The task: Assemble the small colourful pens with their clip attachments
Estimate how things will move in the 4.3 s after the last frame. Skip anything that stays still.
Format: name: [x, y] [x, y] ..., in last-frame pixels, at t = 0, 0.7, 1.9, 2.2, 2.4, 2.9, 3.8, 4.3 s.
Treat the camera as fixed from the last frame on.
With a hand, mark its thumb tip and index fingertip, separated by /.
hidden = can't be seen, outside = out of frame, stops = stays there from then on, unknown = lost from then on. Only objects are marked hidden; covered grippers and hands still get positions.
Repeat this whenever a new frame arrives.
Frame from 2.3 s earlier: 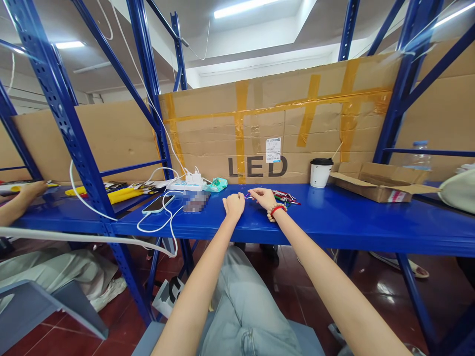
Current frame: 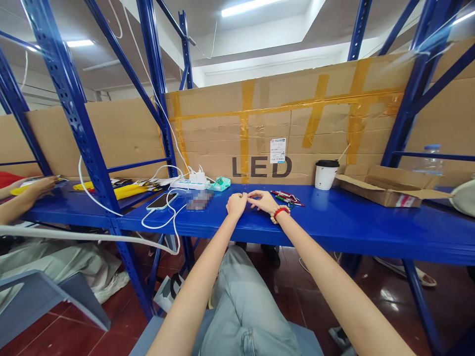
right hand: [244, 200]/[246, 198] [246, 200]/[246, 198] [249, 198]/[244, 197] [250, 194]/[244, 195] [253, 192]/[246, 193] [246, 199]/[243, 191] [248, 200]/[245, 204] [251, 192]/[249, 196]

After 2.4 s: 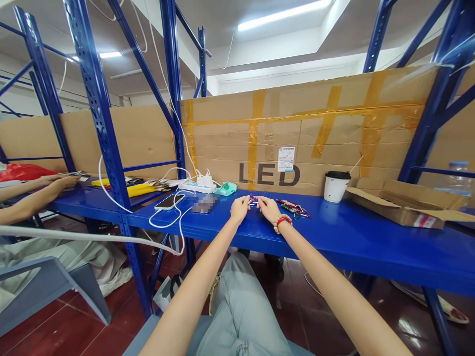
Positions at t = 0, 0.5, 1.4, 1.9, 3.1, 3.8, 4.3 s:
right hand: [258, 199]/[251, 199] [251, 206]/[248, 198] [252, 206]/[250, 211] [256, 198]/[254, 203] stops

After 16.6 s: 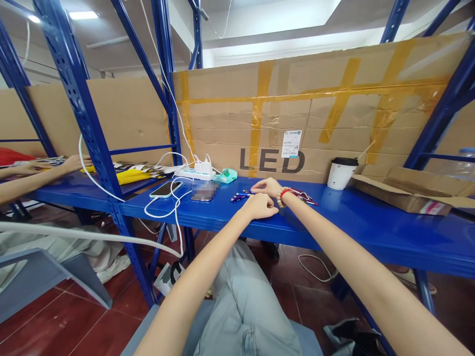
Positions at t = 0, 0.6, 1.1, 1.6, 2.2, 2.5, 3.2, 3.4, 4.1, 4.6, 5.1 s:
green pen: hidden [292, 195] [267, 192] [264, 194] [262, 194] [260, 196] [262, 195] [263, 191] stops
left hand: [275, 209]/[270, 215] [274, 207]/[268, 214] [260, 199]/[265, 190] [264, 194]/[258, 193] [259, 187]/[257, 198] [257, 188]/[257, 197] [260, 190]/[258, 199] [260, 187]/[259, 197] [266, 190]/[262, 199] [259, 185]/[257, 194] [263, 184]/[261, 191]
right hand: [253, 184]/[255, 186] [290, 198]/[295, 199] [261, 197]/[260, 195] [261, 193]/[259, 197] [260, 196]/[258, 196] [259, 199]/[256, 199] [262, 199]/[259, 204] [263, 194]/[258, 196] [266, 186]/[259, 186] [264, 196]/[257, 193] [266, 184]/[260, 191]

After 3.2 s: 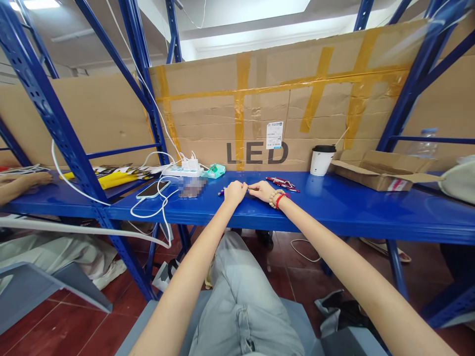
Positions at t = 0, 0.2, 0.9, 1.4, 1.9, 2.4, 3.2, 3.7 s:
left hand: [245, 183]/[244, 192] [245, 180]/[245, 190] [251, 182]/[249, 191] [244, 178]/[243, 187] [247, 177]/[247, 184] [251, 180]/[252, 184] [249, 176]/[252, 192] [243, 184]/[242, 185]
right hand: [248, 191]/[246, 196] [249, 186]/[245, 189] [251, 179]/[246, 180] [250, 189]/[244, 186] [250, 176]/[246, 183] [249, 177]/[251, 183] [248, 178]/[248, 182] [253, 178]/[253, 181]

